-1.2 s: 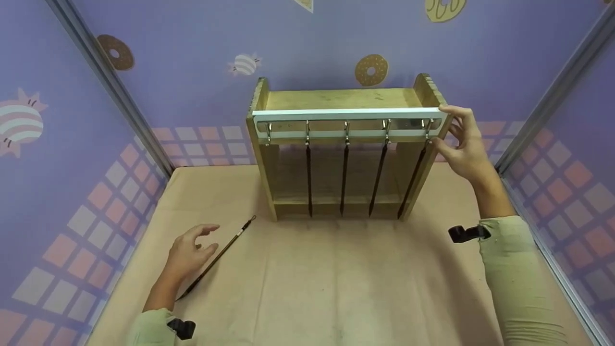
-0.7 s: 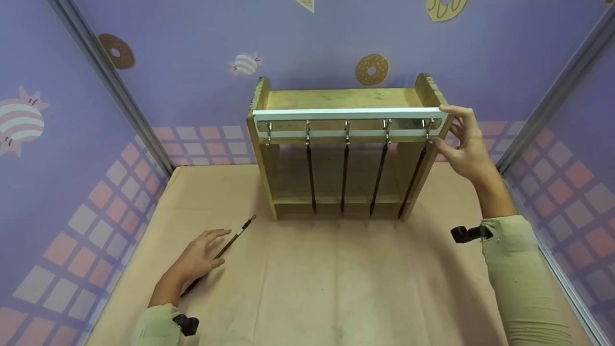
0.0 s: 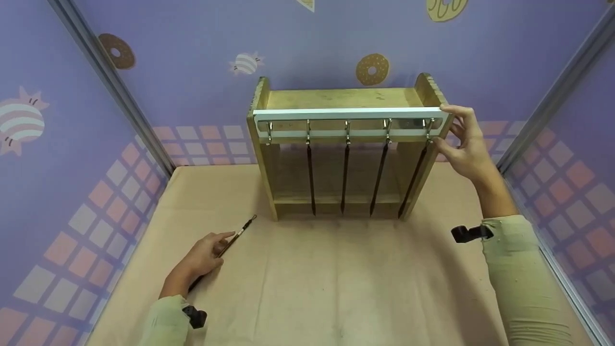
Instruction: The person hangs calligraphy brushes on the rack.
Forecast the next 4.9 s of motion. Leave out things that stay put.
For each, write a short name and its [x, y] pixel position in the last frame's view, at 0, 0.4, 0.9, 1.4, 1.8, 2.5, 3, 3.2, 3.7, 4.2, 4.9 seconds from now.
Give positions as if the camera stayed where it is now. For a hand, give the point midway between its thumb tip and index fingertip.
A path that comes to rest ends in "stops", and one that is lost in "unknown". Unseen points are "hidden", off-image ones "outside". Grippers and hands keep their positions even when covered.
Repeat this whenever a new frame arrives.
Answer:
dark calligraphy brush with white label: [219, 256] [220, 256] [221, 256] [222, 247] [222, 247] [230, 237] [237, 223] [239, 217] [243, 210] [250, 202] [263, 195]
left hand: [226, 243] [224, 246] [223, 245] [222, 240] [228, 238] [231, 229] [235, 217] [235, 212] [240, 206] [246, 199] [260, 191]

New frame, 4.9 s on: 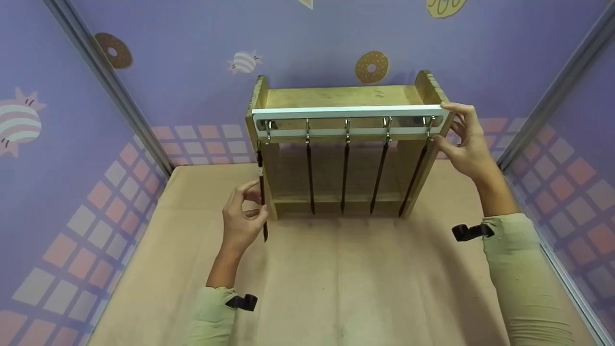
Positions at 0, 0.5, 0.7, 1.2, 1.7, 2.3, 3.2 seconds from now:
dark calligraphy brush with white label: [262, 194] [267, 192] [268, 192] [269, 191] [273, 186] [276, 183] [276, 180]
left hand: [259, 190] [263, 191] [264, 190] [266, 188] stops

